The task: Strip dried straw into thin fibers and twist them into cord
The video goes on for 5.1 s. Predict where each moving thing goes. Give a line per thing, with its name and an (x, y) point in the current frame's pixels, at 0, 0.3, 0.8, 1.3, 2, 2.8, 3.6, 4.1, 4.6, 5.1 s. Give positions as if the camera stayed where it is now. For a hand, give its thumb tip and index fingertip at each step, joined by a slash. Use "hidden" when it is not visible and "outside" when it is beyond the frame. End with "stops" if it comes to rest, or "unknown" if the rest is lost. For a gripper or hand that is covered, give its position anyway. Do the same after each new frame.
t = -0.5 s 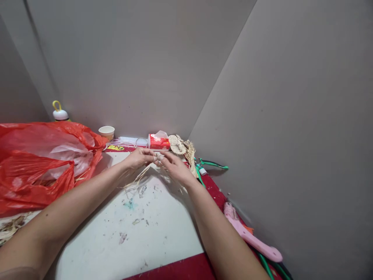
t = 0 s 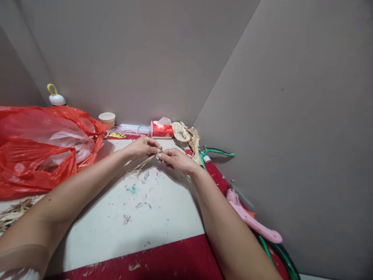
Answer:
twisted straw cord with loose fibers: (159, 152) (158, 155) (157, 151) (157, 153) (158, 156) (161, 155) (150, 149) (155, 147) stops
left hand: (162, 153)/(161, 152) (161, 154)/(162, 153) (159, 150)/(160, 150) (161, 148)/(160, 149) (162, 153)/(161, 153) (164, 154)/(158, 151) (156, 141)/(151, 142) (162, 144)/(156, 141) (166, 146)/(162, 146) (161, 149)/(163, 146)
right hand: (156, 155)/(161, 163) (157, 157)/(160, 165) (157, 154)/(156, 158) (154, 152)/(159, 158) (158, 157)/(158, 164) (158, 158)/(160, 165) (154, 153)/(152, 156) (159, 141)/(155, 151) (161, 142)/(160, 154) (158, 143)/(160, 153)

